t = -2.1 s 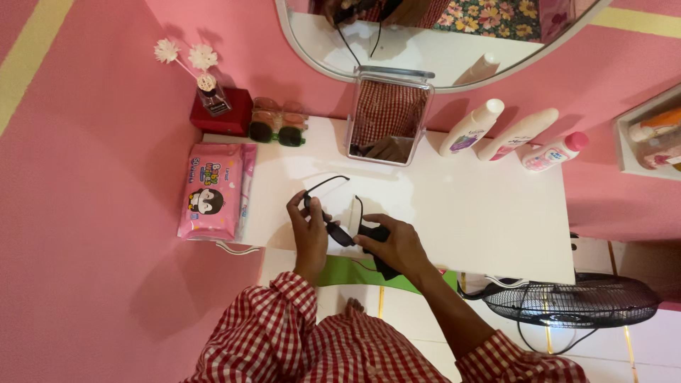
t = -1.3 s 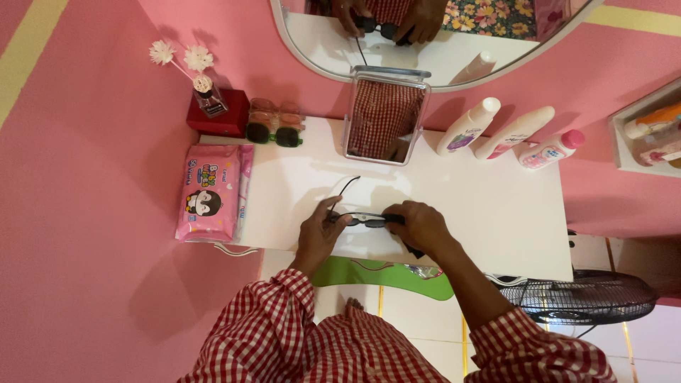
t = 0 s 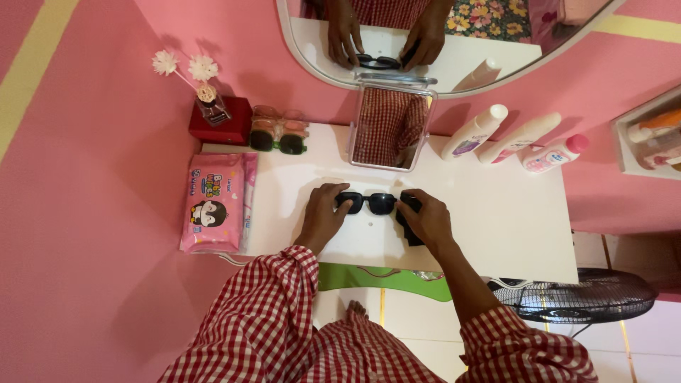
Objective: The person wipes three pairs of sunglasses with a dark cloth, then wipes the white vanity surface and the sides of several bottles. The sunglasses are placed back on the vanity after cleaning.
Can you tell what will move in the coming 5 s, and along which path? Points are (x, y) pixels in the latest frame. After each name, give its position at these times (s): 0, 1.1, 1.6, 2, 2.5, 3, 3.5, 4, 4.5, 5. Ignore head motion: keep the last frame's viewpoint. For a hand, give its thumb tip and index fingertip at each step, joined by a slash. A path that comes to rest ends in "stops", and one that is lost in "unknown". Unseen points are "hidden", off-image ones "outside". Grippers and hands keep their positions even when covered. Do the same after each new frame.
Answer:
green sunglasses: (277, 143) (284, 150) (296, 149) (336, 204) (360, 216) (365, 231) (367, 241) (358, 231) (352, 231) (360, 236)
black cloth: (410, 220) (353, 230) (354, 205) (354, 200) (373, 226) (386, 231) (390, 242) (358, 259) (352, 249) (382, 243)
left hand: (349, 204)/(346, 185) (287, 156)/(284, 140) (302, 155)/(297, 139) (348, 211)/(349, 187) (371, 231)/(373, 208) (375, 248)/(376, 216) (352, 222)/(366, 220) (343, 219)/(357, 215) (338, 214)/(351, 212) (346, 220)/(359, 214)
right hand: (398, 204)/(406, 194) (342, 215)/(346, 208) (372, 177)/(354, 177) (356, 189)/(356, 176) (365, 224)/(365, 212) (382, 221)/(382, 212) (383, 225)/(384, 217) (358, 247)/(358, 237) (348, 272)/(347, 264) (373, 223)/(376, 218)

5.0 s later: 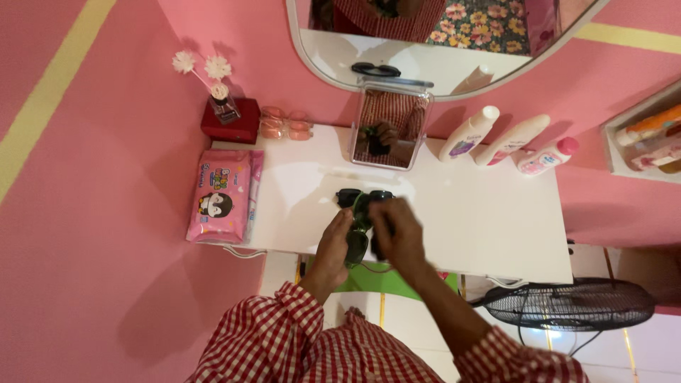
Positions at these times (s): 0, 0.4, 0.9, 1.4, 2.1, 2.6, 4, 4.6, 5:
green sunglasses: (360, 228) (360, 226) (362, 223) (357, 216) (348, 213) (340, 213) (355, 241) (357, 243) (353, 236)
black cloth: (380, 232) (394, 220) (387, 251) (380, 246) (383, 252) (385, 256) (366, 237) (364, 237) (375, 249)
left hand: (347, 212)/(360, 207) (361, 219)/(364, 213) (382, 236)/(361, 202) (359, 220)/(355, 197) (349, 207)/(344, 188) (329, 202)/(348, 205) (345, 219)/(364, 234) (347, 223)/(366, 231) (346, 216)/(364, 224)
right hand: (372, 213)/(375, 208) (394, 199)/(393, 195) (377, 217)/(373, 215) (372, 214)/(371, 217) (369, 227)/(372, 227) (367, 237)/(365, 233) (362, 237)/(357, 225) (361, 238)/(358, 227) (366, 228)/(363, 218)

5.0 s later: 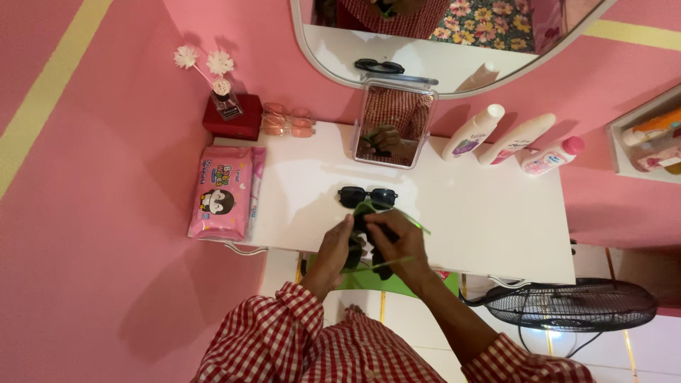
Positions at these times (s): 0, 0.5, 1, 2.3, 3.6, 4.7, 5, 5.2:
green sunglasses: (356, 234) (348, 216) (345, 215) (318, 210) (343, 216) (328, 215) (324, 207) (326, 189)
black cloth: (378, 247) (356, 254) (369, 274) (395, 253) (371, 259) (358, 252) stops
left hand: (349, 214)/(367, 222) (333, 199)/(359, 200) (334, 205)/(352, 204) (323, 204)/(324, 198) (343, 222)/(336, 201) (331, 213)/(319, 198) (325, 206)/(315, 192) (323, 197)/(322, 181)
right hand: (370, 226)/(367, 216) (351, 253)/(347, 242) (353, 251)/(351, 245) (373, 237)/(363, 210) (351, 220)/(349, 222) (340, 216)/(338, 216) stops

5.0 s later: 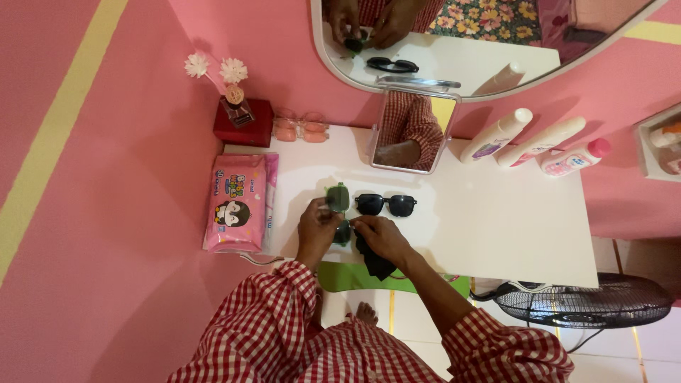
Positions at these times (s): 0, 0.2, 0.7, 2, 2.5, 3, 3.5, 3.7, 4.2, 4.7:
green sunglasses: (339, 214) (341, 196) (347, 186) (335, 180) stops
clear-framed peach sunglasses: (300, 135) (300, 135) (300, 135) (301, 137) (366, 181) (401, 236) (416, 232) (417, 242) (404, 228) (411, 236)
black cloth: (375, 259) (373, 259) (370, 257) (352, 245) (372, 215) (431, 239) (431, 266) (451, 246) (423, 275) (453, 252)
left hand: (342, 215)/(331, 200) (340, 206)/(339, 190) (341, 189)/(352, 177) (302, 140)/(304, 137) (353, 174)/(368, 176) (393, 232)/(414, 238) (401, 233)/(422, 232) (413, 238)/(427, 230) (393, 226)/(407, 219) (415, 236)/(423, 225)
right hand: (356, 223)/(353, 224) (356, 226)/(353, 224) (353, 225)/(350, 223) (339, 212)/(335, 212) (375, 189)/(375, 176) (421, 208)/(422, 200) (425, 242)/(426, 234) (436, 226)/(443, 218) (414, 276)/(417, 265) (442, 215)/(442, 214)

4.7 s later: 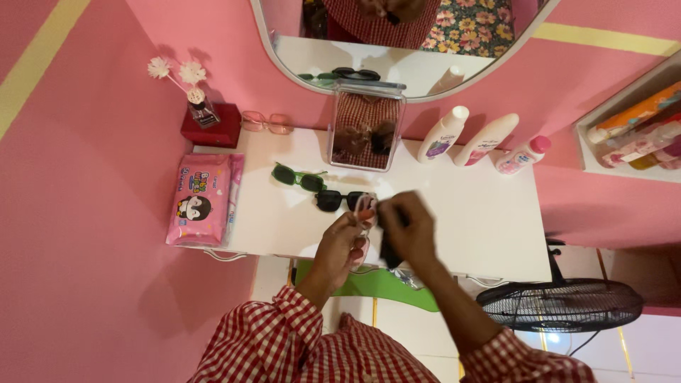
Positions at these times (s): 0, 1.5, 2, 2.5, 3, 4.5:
clear-framed peach sunglasses: (362, 229) (346, 236) (352, 235) (350, 234) (338, 222) (331, 229)
black cloth: (392, 238) (397, 238) (362, 254) (361, 257) (350, 275) (364, 248)
left hand: (362, 227)/(371, 216) (346, 227)/(348, 232) (349, 229)/(354, 232) (343, 228)/(348, 234) (331, 212)/(334, 214) (324, 220)/(326, 214)
right hand: (380, 203)/(383, 202) (387, 211)/(388, 198) (352, 234)/(353, 224) (350, 228)/(349, 219) (337, 254)/(334, 246) (355, 213)/(353, 204)

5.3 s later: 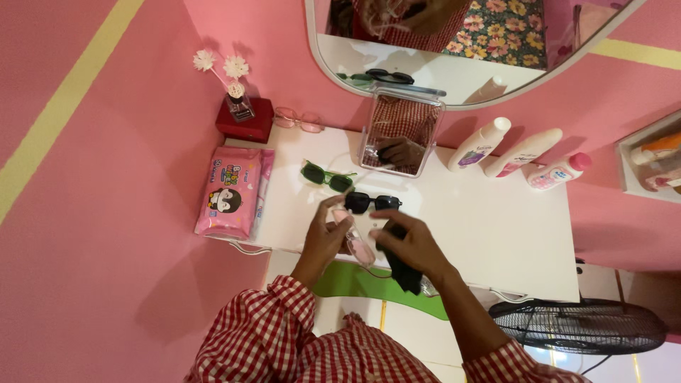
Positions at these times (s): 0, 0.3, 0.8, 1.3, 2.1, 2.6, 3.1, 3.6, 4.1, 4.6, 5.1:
clear-framed peach sunglasses: (352, 236) (336, 223) (323, 225) (317, 215) (311, 214) (299, 208) (312, 149) (320, 153) stops
pink-framed glasses: (298, 120) (298, 120) (298, 120) (298, 120) (298, 120) (298, 120) (298, 120) (298, 120) (300, 124) (299, 125) (350, 166)
black cloth: (401, 260) (384, 260) (366, 251) (353, 242) (353, 252) (333, 253) (329, 244) (301, 204) (309, 208) (314, 223) (345, 191)
left hand: (353, 220)/(344, 198) (330, 211)/(317, 199) (317, 226)/(310, 217) (308, 211)/(301, 198) (301, 216)/(279, 184) (306, 212)/(288, 191) (300, 151)/(310, 139) (312, 152)/(322, 144) (295, 122)/(295, 111) (298, 129)/(299, 126) (345, 189)/(349, 163)
right hand: (372, 236)/(372, 216) (353, 246)/(356, 225) (345, 226)/(343, 219) (335, 215)/(336, 208) (335, 223)/(337, 219) (318, 226)/(317, 223) (314, 220)/(314, 212) (292, 211)/(292, 192) (305, 223)/(305, 191) (316, 214)/(311, 194) (346, 169)/(346, 158)

